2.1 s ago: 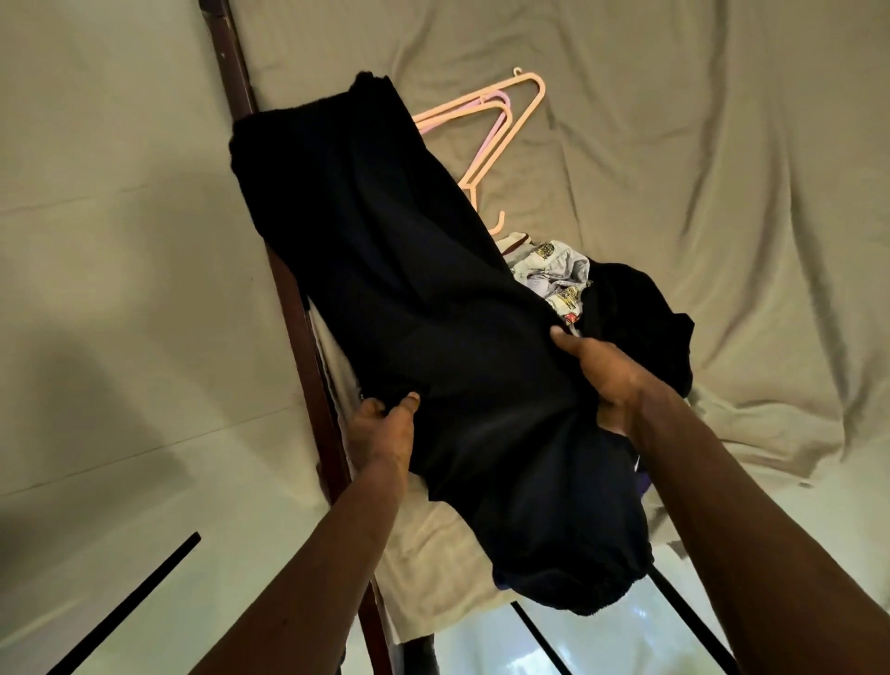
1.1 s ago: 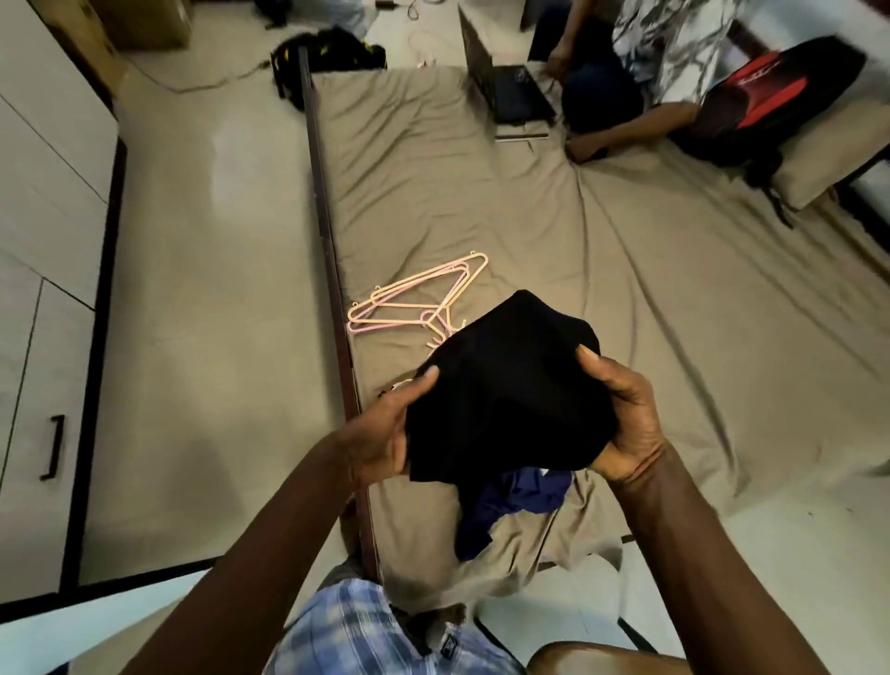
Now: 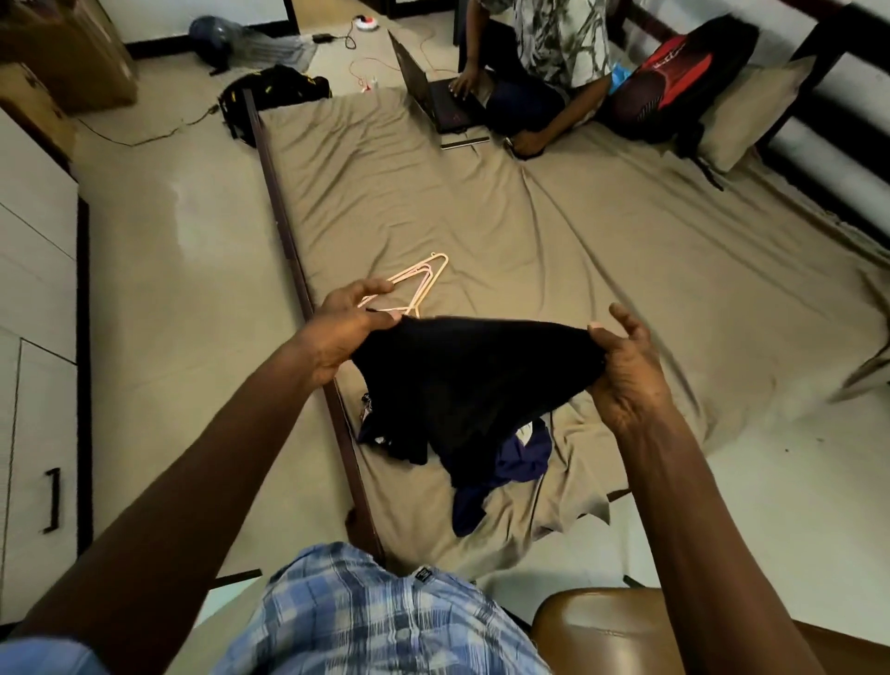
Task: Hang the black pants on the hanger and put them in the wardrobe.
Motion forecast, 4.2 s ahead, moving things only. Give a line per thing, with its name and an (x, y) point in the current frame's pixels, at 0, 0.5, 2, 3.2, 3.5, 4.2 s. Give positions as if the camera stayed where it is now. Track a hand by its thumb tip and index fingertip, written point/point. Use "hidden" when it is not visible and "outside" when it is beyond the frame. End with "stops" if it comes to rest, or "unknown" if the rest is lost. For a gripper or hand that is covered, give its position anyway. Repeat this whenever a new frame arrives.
black pants: (470, 383) (478, 359) (440, 371) (447, 394) (447, 394) (455, 414)
peach plastic hanger: (407, 285) (407, 285) (407, 285) (386, 289) (444, 365) (490, 448)
left hand: (397, 313)/(397, 286) (395, 269)/(399, 241) (365, 347)/(364, 337) (349, 316)/(354, 314) (400, 387)/(409, 388) (434, 475)/(447, 462)
right hand: (586, 333)/(598, 311) (591, 314)/(599, 290) (455, 302)/(455, 292) (422, 382)/(440, 362) (460, 396)/(482, 381) (502, 483)/(528, 477)

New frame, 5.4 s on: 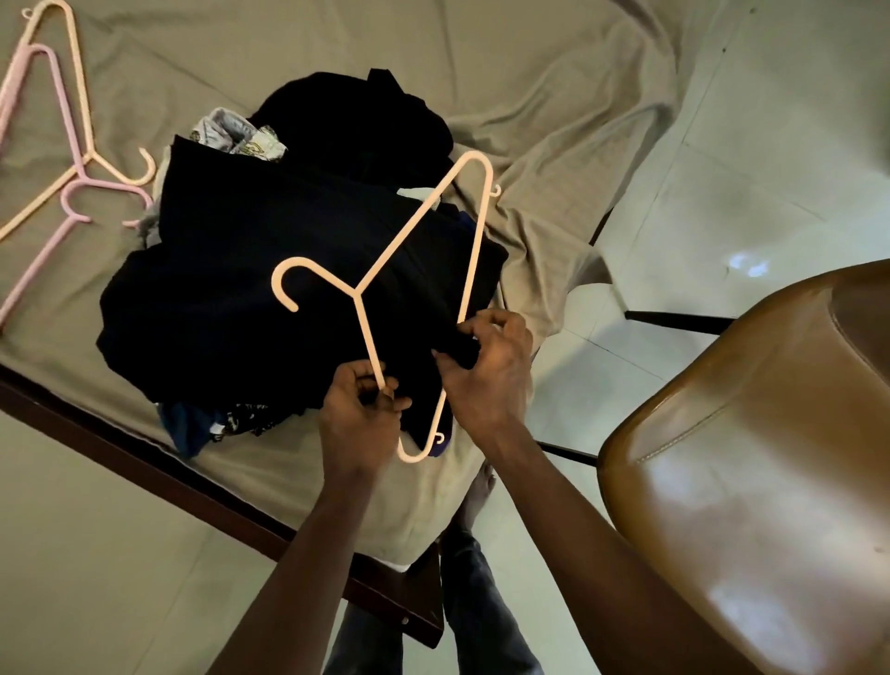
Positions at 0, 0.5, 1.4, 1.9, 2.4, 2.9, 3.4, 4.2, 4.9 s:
black pants: (299, 292) (316, 287) (276, 275) (216, 259) (199, 242) outside (6, 246) outside (251, 278)
peach plastic hanger: (410, 299) (287, 275) (268, 280) (158, 246) (166, 245) (54, 252) (163, 252) stops
left hand: (383, 391)/(380, 372) (261, 384)/(253, 358) (211, 371)/(216, 342) (101, 341)/(108, 311) (114, 344)/(123, 308) (23, 350)/(30, 324) outside outside (80, 264)/(87, 232)
right hand: (435, 344)/(456, 330) (482, 241)/(482, 254) (400, 244)/(393, 240) (348, 246)/(348, 238) (347, 178)/(337, 180) outside (78, 121)/(47, 112) (238, 296)/(227, 277) (485, 293)/(496, 263)

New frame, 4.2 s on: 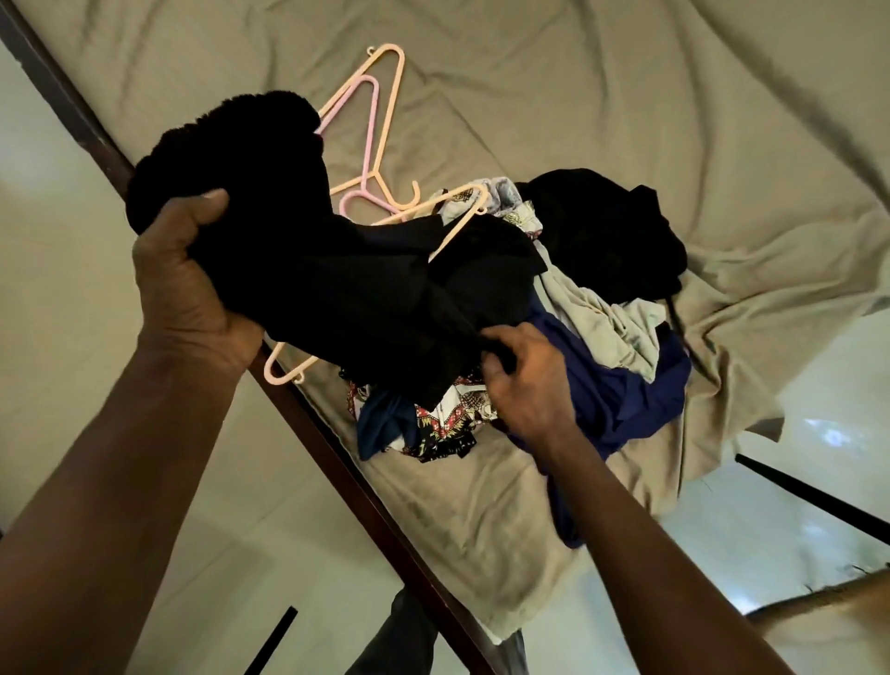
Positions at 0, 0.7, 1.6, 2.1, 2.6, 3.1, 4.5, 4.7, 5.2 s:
black pants: (341, 278) (526, 352) (510, 348) (511, 350) (521, 371) (507, 369) (478, 330) (470, 355) hidden
peach plastic hanger: (403, 220) (403, 220) (403, 220) (403, 220) (403, 220) (443, 274) (243, 101) outside hidden
left hand: (226, 200)/(242, 179) (471, 323)/(454, 285) (618, 515)/(615, 456) (630, 506)/(618, 451) (504, 270)/(517, 235) (399, 301)/(361, 293) (186, 252)/(191, 240) (23, 330)/(35, 324) unknown
right hand: (490, 352)/(482, 330) (703, 430)/(722, 406) (669, 423)/(651, 402) (695, 432)/(690, 426) (644, 384)/(665, 355) (548, 252)/(561, 244) (521, 184)/(519, 189) (575, 153)/(551, 174) unknown

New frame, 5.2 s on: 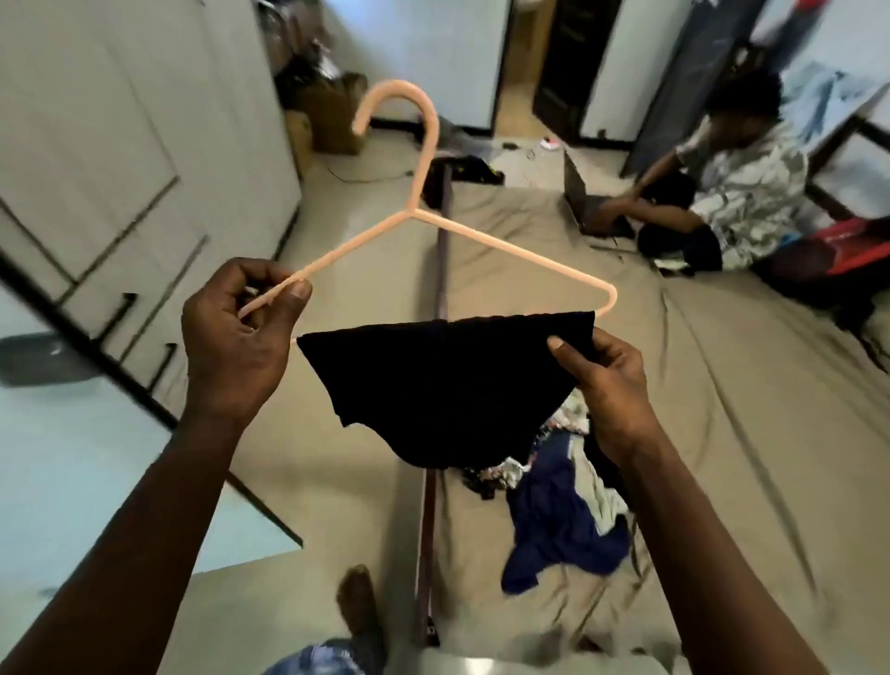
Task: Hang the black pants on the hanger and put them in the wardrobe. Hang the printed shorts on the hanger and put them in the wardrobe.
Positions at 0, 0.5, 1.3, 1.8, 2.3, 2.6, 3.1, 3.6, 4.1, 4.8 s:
black pants: (452, 387) outside hidden hidden hidden hidden hidden hidden hidden hidden
right hand: (551, 347)/(546, 332) outside unknown

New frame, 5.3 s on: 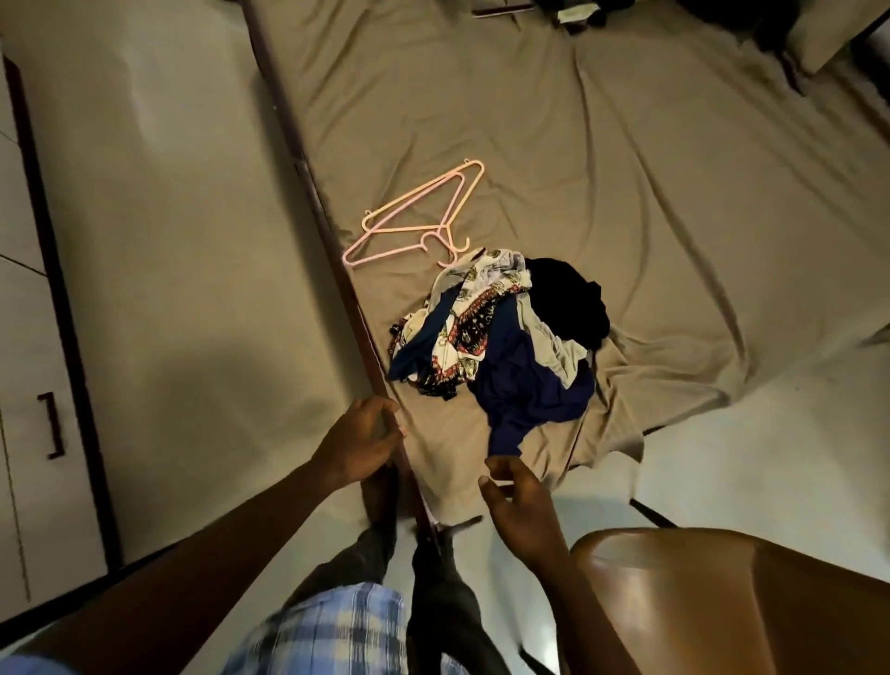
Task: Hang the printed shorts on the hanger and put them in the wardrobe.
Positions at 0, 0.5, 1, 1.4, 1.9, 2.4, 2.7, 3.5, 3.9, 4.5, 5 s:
elephant-print shorts: (470, 317) (470, 317) (473, 307) (471, 273) (462, 282) (727, 251) outside (779, 438) (741, 469) (705, 459) (693, 424)
left hand: (403, 431)/(397, 412) (447, 348)/(442, 337) (480, 304)/(474, 291) (448, 288)/(469, 284) (440, 227)/(460, 234) outside unknown
right hand: (483, 478)/(485, 463) (497, 354)/(500, 344) (478, 350)/(510, 333) (493, 319)/(510, 289) (474, 303)/(472, 287) outside/(868, 192) unknown

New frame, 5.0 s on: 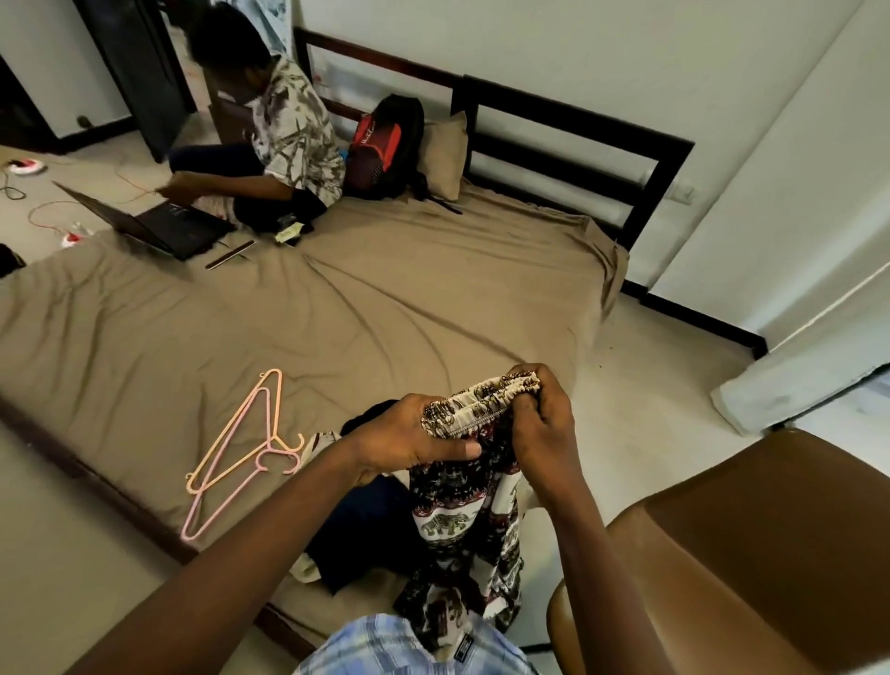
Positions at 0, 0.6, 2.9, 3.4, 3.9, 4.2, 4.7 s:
elephant-print shorts: (466, 515) (469, 500) (398, 412) (149, 358) (240, 343) (318, 501) (332, 536)
left hand: (483, 449)/(479, 428) (460, 385)/(460, 371) (299, 414)/(304, 392) (19, 294)/(36, 284) (109, 392)/(111, 389) (282, 543)/(285, 543) (356, 617)/(353, 622)
right hand: (522, 396)/(508, 388) (496, 352)/(487, 347) (495, 242)/(492, 248) (277, 219)/(248, 219) (350, 300)/(338, 289) (455, 483)/(447, 473) (495, 542)/(509, 527)

